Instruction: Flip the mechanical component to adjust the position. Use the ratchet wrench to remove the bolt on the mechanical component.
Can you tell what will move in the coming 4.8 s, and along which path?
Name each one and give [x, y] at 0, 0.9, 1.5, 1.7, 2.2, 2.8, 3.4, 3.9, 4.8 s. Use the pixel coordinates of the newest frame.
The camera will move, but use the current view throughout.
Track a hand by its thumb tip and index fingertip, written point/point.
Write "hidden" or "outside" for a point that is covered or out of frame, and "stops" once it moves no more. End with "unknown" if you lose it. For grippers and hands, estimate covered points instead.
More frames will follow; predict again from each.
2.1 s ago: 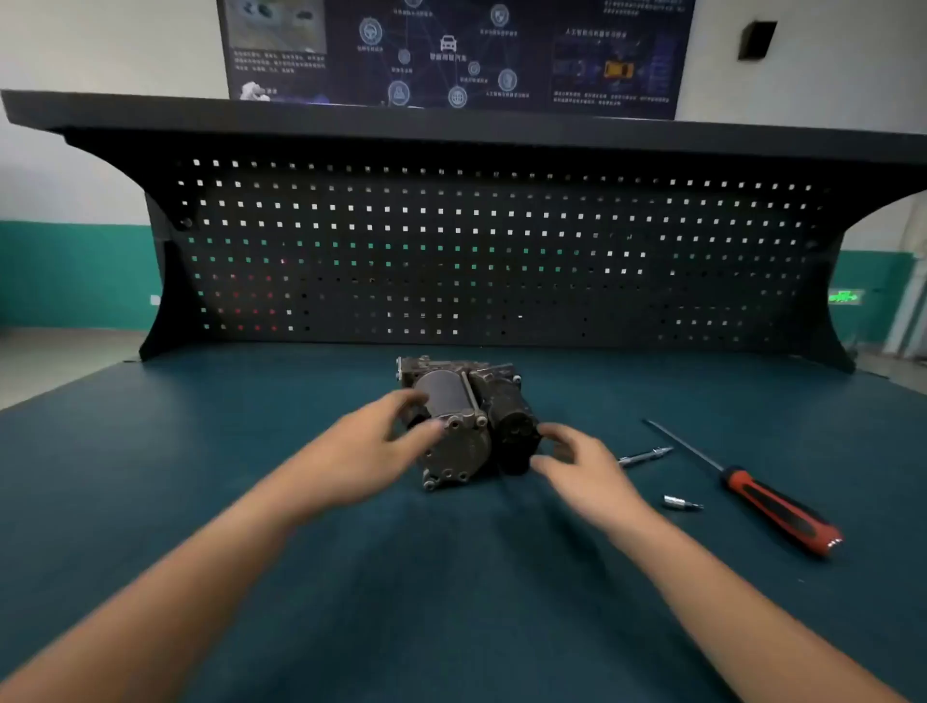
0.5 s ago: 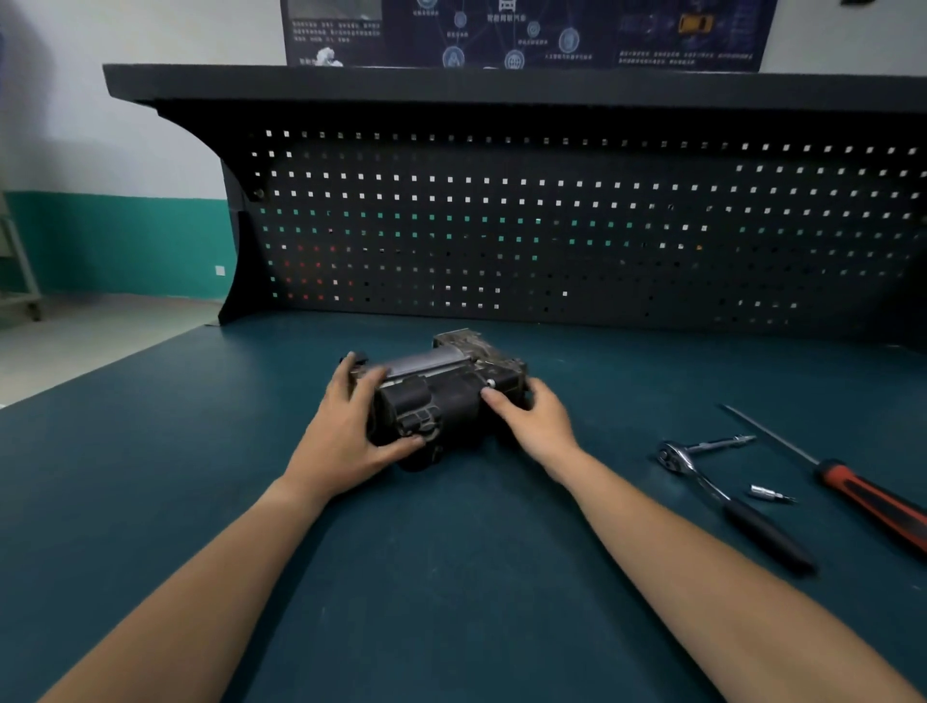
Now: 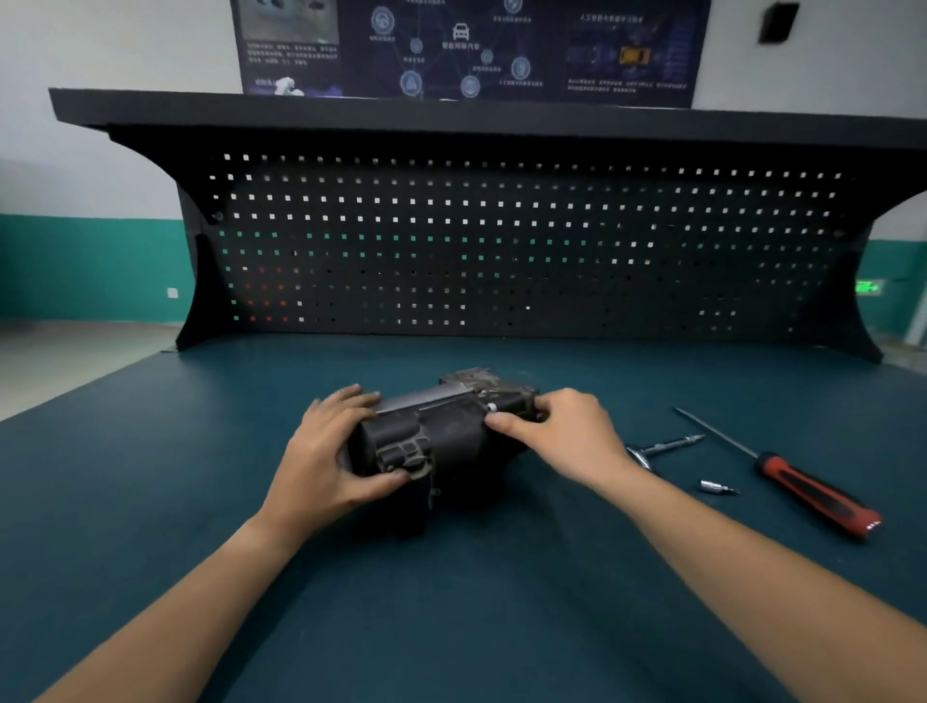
black and grey air compressor unit: [439, 435] [463, 431] [464, 429] [462, 426] [459, 428] [453, 426] [447, 423] [460, 426] [460, 426]
ratchet wrench with black handle and extension bar: [645, 461] [645, 461] [645, 461] [645, 461] [645, 461] [645, 461] [787, 476] [634, 521] [332, 643]
left hand: [408, 468]/[382, 420] [350, 354]/[388, 385] [349, 361]/[379, 365] [346, 357]/[378, 361] [338, 360]/[369, 376] [333, 355]/[366, 373] [322, 360]/[344, 366] [517, 393]/[583, 402] [347, 470]/[416, 467]
right hand: [483, 411]/[518, 430] [555, 335]/[529, 354] [539, 371]/[539, 344] [547, 377]/[551, 341] [523, 552]/[520, 481] [716, 448]/[714, 458] [686, 455]/[707, 478] [576, 500]/[576, 495] [532, 401]/[527, 440]

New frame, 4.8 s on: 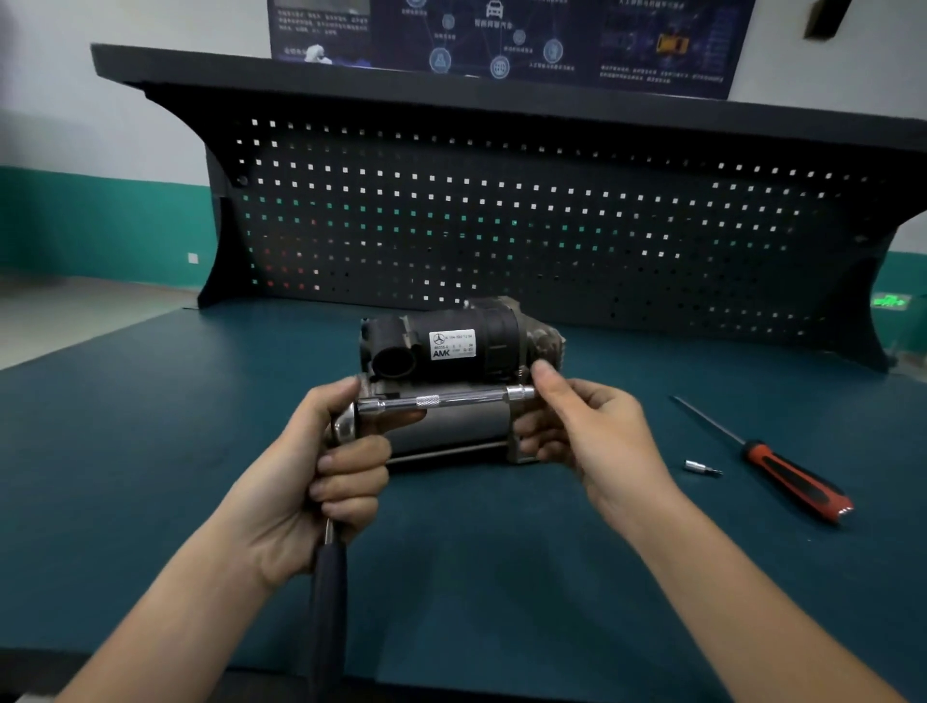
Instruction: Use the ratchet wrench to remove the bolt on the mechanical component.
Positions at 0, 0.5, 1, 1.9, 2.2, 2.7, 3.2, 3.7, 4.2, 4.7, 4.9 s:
black and grey air compressor unit: [456, 377] [460, 385] [466, 388] [466, 419] [493, 422] [551, 434] [514, 459] [481, 415] [490, 412] stops
ratchet wrench with black handle and extension bar: [333, 507] [234, 455] [340, 393] [334, 400] [367, 419] [434, 444] [484, 533] [471, 469] [472, 507] [455, 480] [447, 455]
left hand: [354, 383]/[415, 401] [248, 355]/[318, 360] [363, 314]/[363, 324] [433, 404]/[424, 360] [462, 431]/[459, 364] [529, 459]/[494, 396] [512, 533]/[514, 488] [493, 520]/[491, 445] [456, 546]/[504, 488] [427, 517]/[492, 490] [434, 506]/[480, 502]
right hand: [527, 362]/[520, 397] [529, 295]/[505, 315] [480, 284]/[486, 315] [519, 303]/[497, 316] [562, 322]/[535, 325] [614, 333]/[583, 375] [635, 347]/[586, 406] [565, 340]/[535, 372] [544, 430]/[537, 449] [536, 424]/[536, 440] [532, 419]/[532, 447]

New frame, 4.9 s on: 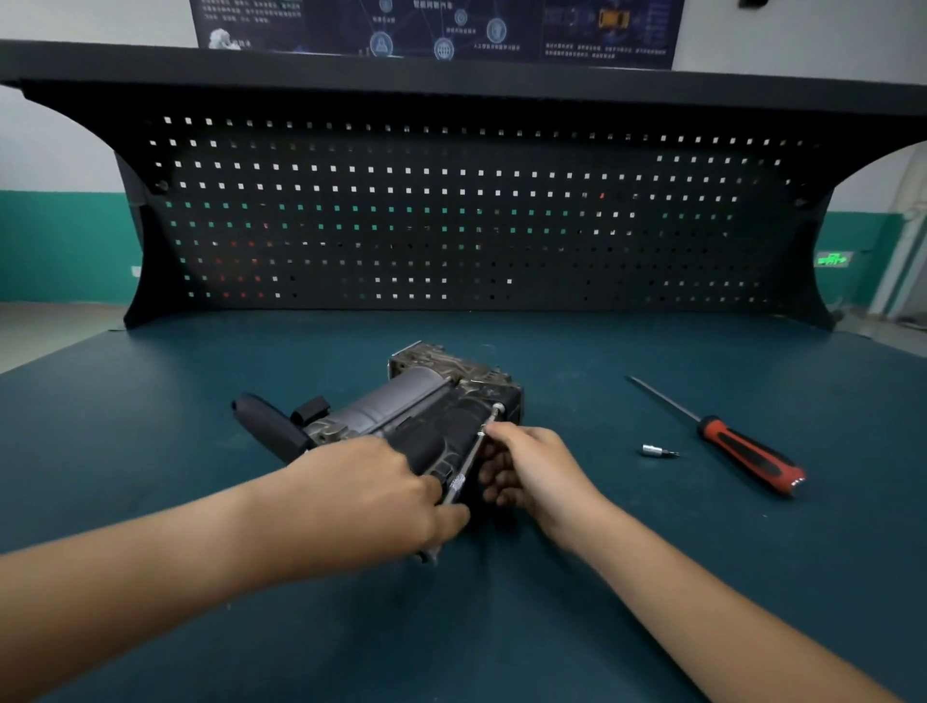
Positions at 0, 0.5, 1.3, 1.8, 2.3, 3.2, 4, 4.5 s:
ratchet wrench with black handle and extension bar: [362, 486] [379, 514] [459, 510] [351, 487] [426, 489] [326, 470] [323, 472] [440, 519]
left hand: [372, 532]/[423, 521] [383, 491]/[373, 404] [598, 503]/[567, 526] [229, 359]/[282, 394] [506, 381]/[495, 433] [215, 381]/[262, 407] [213, 374]/[262, 403] [555, 482]/[561, 522]
right hand: [478, 422]/[478, 453] [489, 413]/[491, 450] [503, 385]/[489, 387] [499, 387]/[494, 390] [501, 386]/[500, 402] [507, 388]/[506, 407] [503, 397]/[502, 398] [499, 403]/[493, 408]

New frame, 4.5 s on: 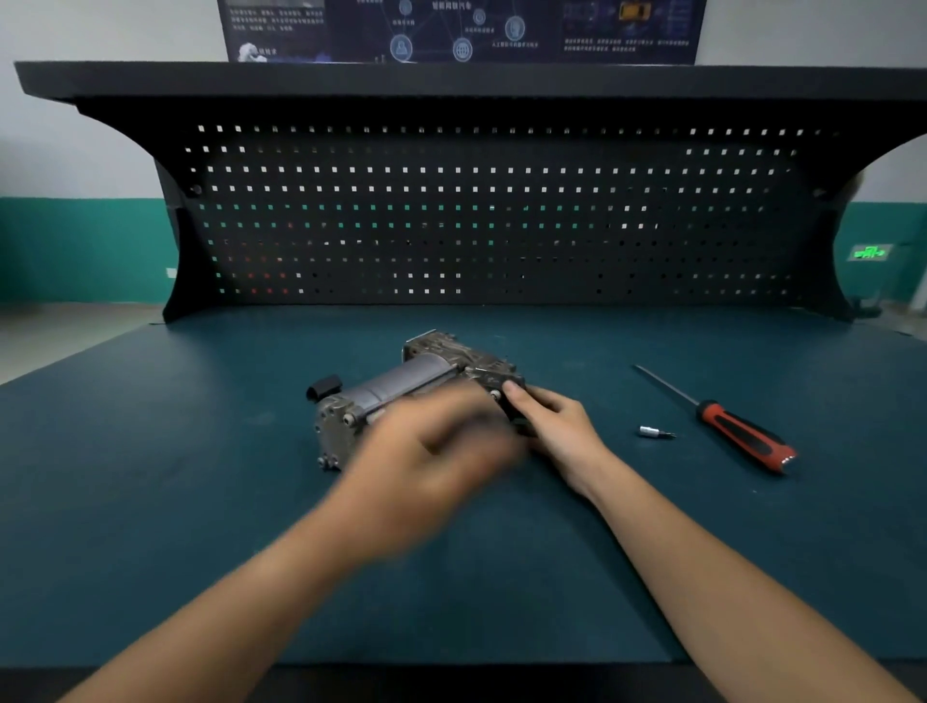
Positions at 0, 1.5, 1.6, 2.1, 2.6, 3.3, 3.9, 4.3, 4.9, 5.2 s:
black and grey air compressor unit: [417, 394] [443, 408] [427, 408] [417, 400] [408, 405] stops
ratchet wrench with black handle and extension bar: [427, 457] [386, 422] [332, 419] [418, 486] [306, 434] [309, 433] [316, 426] [314, 425] [304, 421] [304, 437]
left hand: [525, 428]/[530, 461] [426, 331]/[447, 354] [238, 302]/[291, 335] [531, 512]/[508, 503] [222, 320]/[277, 354] [230, 310]/[284, 351] [232, 291]/[297, 340] [202, 313]/[269, 343] [246, 304]/[275, 347] [250, 353]/[257, 380]
right hand: [500, 383]/[495, 388] [498, 394]/[501, 385] [496, 397]/[498, 382] [481, 417]/[503, 383] [450, 422]/[491, 379] [473, 410]/[487, 382] stops

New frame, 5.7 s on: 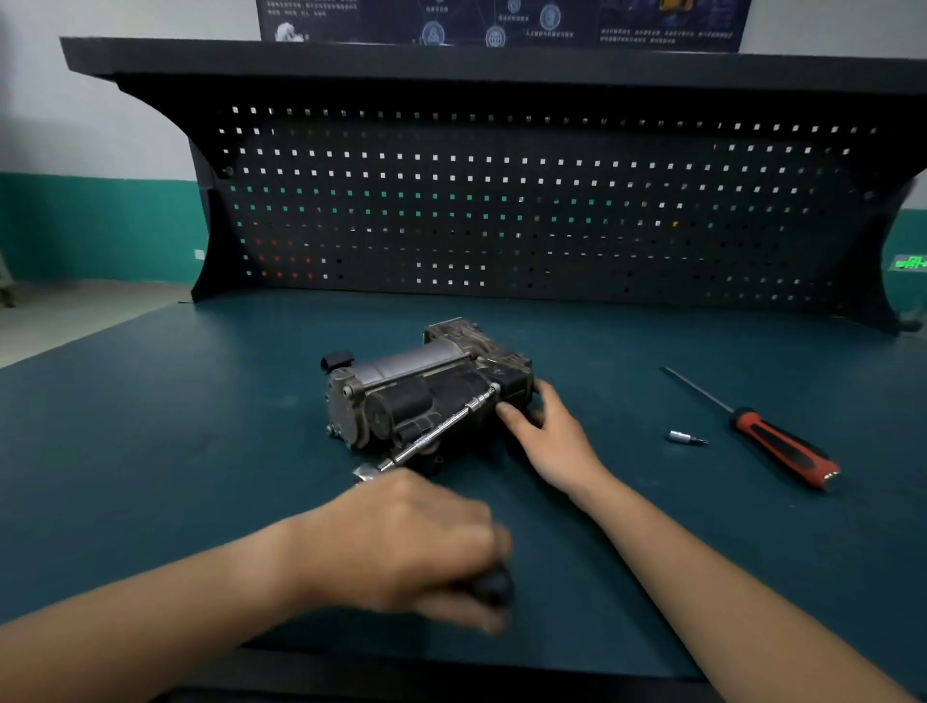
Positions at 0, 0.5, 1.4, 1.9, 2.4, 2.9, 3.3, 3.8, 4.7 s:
ratchet wrench with black handle and extension bar: [413, 517] [323, 412] [319, 404] [406, 526] [313, 408] [405, 524] [319, 392] [373, 402] [344, 404]
left hand: [518, 583]/[495, 549] [276, 316]/[285, 344] [280, 327]/[279, 355] [518, 611]/[464, 572] [272, 329]/[285, 362] [527, 602]/[475, 569] [255, 273]/[295, 316] [425, 342]/[417, 379] [327, 285]/[356, 347]

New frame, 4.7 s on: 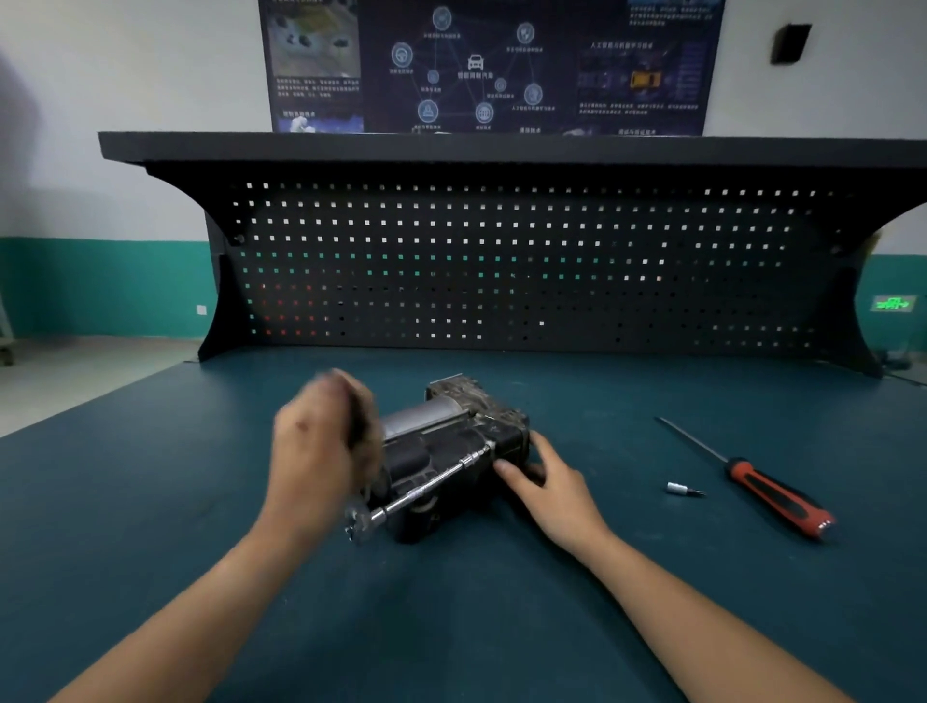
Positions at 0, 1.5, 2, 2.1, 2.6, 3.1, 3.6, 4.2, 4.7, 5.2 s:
ratchet wrench with black handle and extension bar: [358, 471] [320, 493] [418, 593] [410, 553] [324, 483] [340, 453] [341, 453] [320, 462] [411, 568] [318, 468]
left hand: [345, 362]/[369, 418] [275, 419]/[284, 450] [531, 686]/[493, 638] [499, 574]/[471, 577] [265, 370]/[300, 405] [355, 351]/[349, 404] [323, 328]/[347, 381] [265, 364]/[292, 400] [519, 624]/[481, 584] [266, 380]/[285, 414]

